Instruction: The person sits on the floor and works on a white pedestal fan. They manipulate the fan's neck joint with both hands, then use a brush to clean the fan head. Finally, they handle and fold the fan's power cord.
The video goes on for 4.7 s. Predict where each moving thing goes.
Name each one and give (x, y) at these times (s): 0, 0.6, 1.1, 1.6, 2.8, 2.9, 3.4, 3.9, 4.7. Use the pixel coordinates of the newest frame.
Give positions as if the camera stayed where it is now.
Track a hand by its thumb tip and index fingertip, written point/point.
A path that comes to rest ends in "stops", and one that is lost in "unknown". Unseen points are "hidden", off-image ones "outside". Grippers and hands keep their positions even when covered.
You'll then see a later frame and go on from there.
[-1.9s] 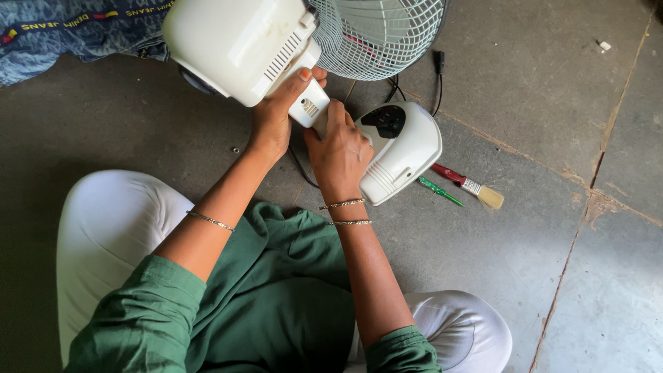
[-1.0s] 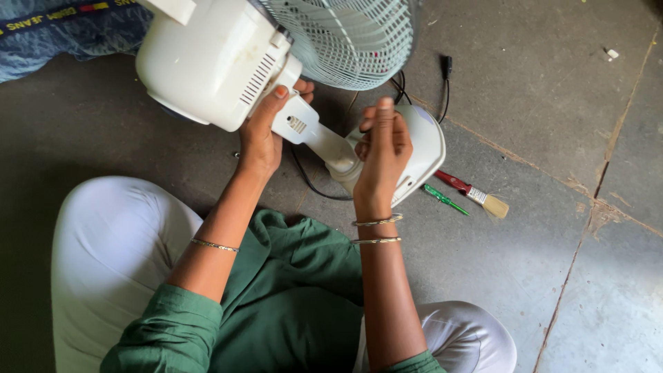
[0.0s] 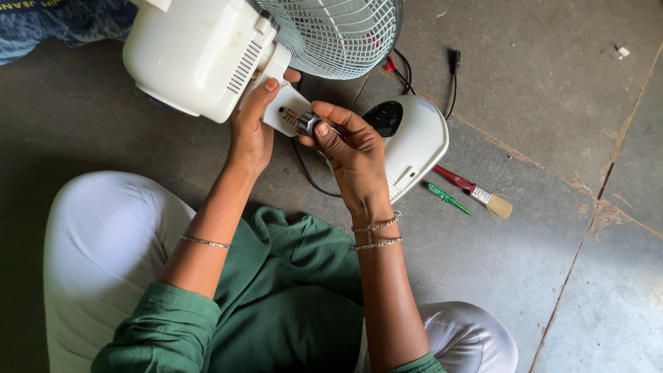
white pedestal fan: (257, 62) (265, 72) (290, 70) (294, 72) (287, 74) (285, 73) (288, 73) (290, 74) (298, 73)
black knob bolt: (306, 122) (295, 124) (317, 127) (319, 126) (324, 125) (322, 127) (322, 129) (324, 124) (330, 120)
left hand: (270, 84)/(281, 71) (279, 94)/(286, 79) (303, 92)/(308, 77) (307, 98)/(310, 79) (300, 93)/(303, 76) (296, 92)/(298, 70) (300, 97)/(301, 74) (301, 99)/(301, 74) (310, 99)/(309, 75)
right hand: (321, 127)/(316, 106) (304, 131)/(309, 113) (324, 130)/(324, 113) (326, 135)/(322, 117) (309, 130)/(319, 108) (308, 130)/(318, 110) (313, 143)/(326, 113) (309, 131)/(336, 113) (321, 142)/(341, 104)

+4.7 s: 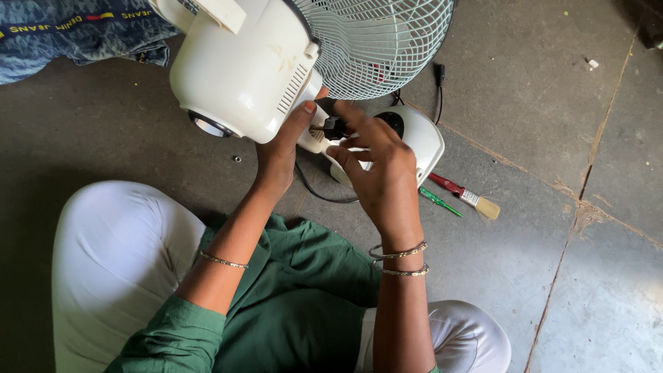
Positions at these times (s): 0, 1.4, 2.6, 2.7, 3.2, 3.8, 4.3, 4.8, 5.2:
white pedestal fan: (298, 83) (305, 84) (320, 90) (320, 90) (313, 85) (282, 85) (271, 100) (270, 102) (261, 100)
black knob bolt: (333, 128) (331, 135) (337, 141) (343, 139) (357, 139) (361, 125) (334, 139) (341, 138) (309, 153)
left hand: (311, 108)/(308, 84) (317, 110)/(318, 92) (327, 115)/(327, 95) (328, 114)/(327, 94) (322, 111)/(323, 92) (297, 109)/(294, 85) (277, 119)/(280, 99) (279, 123)/(278, 98) (272, 122)/(270, 101)
right hand: (324, 149)/(343, 113) (319, 144)/(342, 139) (344, 123)/(354, 159) (351, 120)/(361, 153) (344, 154)/(355, 122) (350, 122)/(363, 118) (317, 141)/(344, 130) (328, 139)/(351, 127) (295, 169)/(310, 137)

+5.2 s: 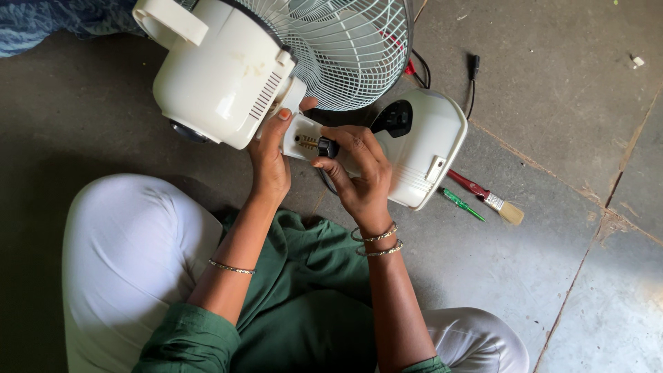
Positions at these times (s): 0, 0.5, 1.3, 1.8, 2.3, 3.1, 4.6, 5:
white pedestal fan: (275, 89) (277, 92) (276, 91) (275, 90) (277, 89) (277, 89) (278, 87) (294, 82)
black knob bolt: (325, 147) (316, 149) (307, 143) (298, 146) (300, 145) (303, 142) (288, 135) (305, 140)
left hand: (286, 113)/(284, 90) (288, 117)/(286, 90) (287, 116)/(292, 96) (282, 114)/(291, 97) (288, 114)/(293, 96) (289, 112)/(301, 100) (289, 113)/(300, 100) (303, 120)/(312, 101)
right hand: (310, 164)/(327, 130) (302, 163)/(315, 130) (293, 157)/(309, 127) (297, 154)/(292, 122) (307, 156)/(289, 126) (280, 148)/(321, 158) (287, 143)/(297, 147) (303, 157)/(324, 122)

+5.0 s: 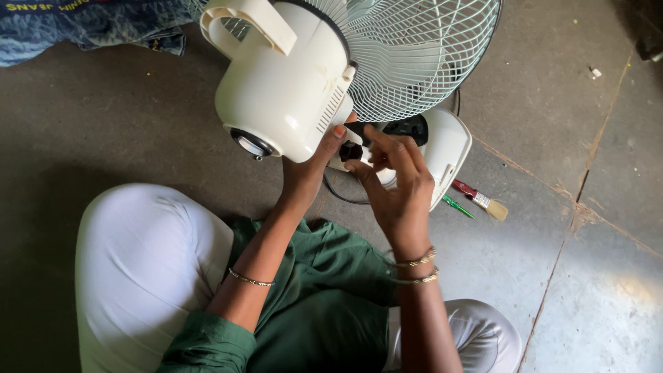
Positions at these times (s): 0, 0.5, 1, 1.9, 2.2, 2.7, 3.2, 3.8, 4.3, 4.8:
white pedestal fan: (329, 95) (381, 101) (409, 111) (465, 115) (480, 126) (495, 128) (499, 129) (500, 130) (503, 131) (508, 140)
black knob bolt: (350, 151) (394, 159) (406, 172) (465, 179) hidden hidden hidden hidden hidden hidden
left hand: (341, 131)/(343, 113) (393, 144)/(389, 123) (415, 155)/(409, 141) (455, 157)/(445, 139) (478, 166)/(453, 140) (484, 168)/(463, 145) (474, 203)/(474, 173) (444, 194)/(448, 153) (438, 199)/(446, 153) (446, 218)/(445, 165)
right hand: (348, 167)/(369, 134) (389, 169)/(414, 180) (418, 167)/(423, 175) (453, 183)/(464, 165) (472, 171)/(446, 188) (473, 176)/(449, 185) (479, 182)/(466, 175) (474, 189)/(468, 184) (478, 190)/(471, 181) (479, 197)/(475, 185)

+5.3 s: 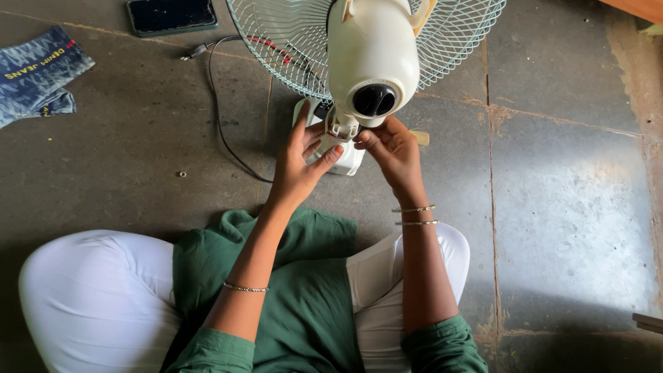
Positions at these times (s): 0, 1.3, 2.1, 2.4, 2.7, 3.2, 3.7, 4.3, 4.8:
left hand: (341, 148)/(309, 102) (352, 153)/(328, 114) (343, 146)/(329, 121) (349, 158)/(329, 119) (351, 161)/(332, 121) (351, 166)/(329, 117) (352, 170)/(327, 117) (349, 168)/(327, 114) (347, 167)/(321, 112)
right hand: (366, 135)/(363, 123) (362, 122)/(357, 125) (363, 109)/(359, 139) (362, 123)/(360, 120) (371, 106)/(360, 138) (365, 111)/(359, 138) (360, 115)/(354, 121) (358, 116)/(353, 123) (353, 123)/(355, 113)

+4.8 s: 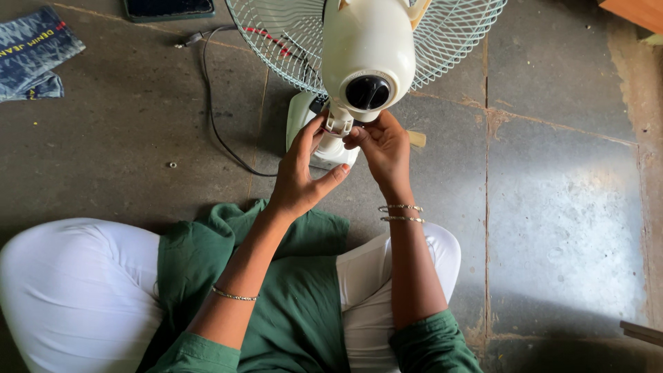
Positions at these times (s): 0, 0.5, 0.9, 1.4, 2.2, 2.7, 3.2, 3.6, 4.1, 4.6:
white pedestal fan: (364, 66) (363, 64) (369, 69) (373, 72) (371, 69) (370, 71) (366, 74) (373, 74) (379, 72) (382, 72)
left hand: (347, 169)/(323, 113) (342, 165)/(319, 111) (350, 175)/(331, 127) (348, 171)/(331, 127) (347, 172)/(333, 130) (340, 136)/(335, 102) (339, 143)/(334, 108) (340, 140)/(333, 105) (349, 135)/(331, 119) (349, 137)/(331, 119)
right hand: (354, 125)/(356, 115) (367, 114)/(358, 119) (367, 115)/(362, 136) (365, 128)/(364, 120) (369, 115)/(357, 132) (359, 127)/(362, 124) (356, 132)/(359, 115) (368, 121)/(357, 137) (376, 120)/(367, 142) (378, 119)/(360, 139)

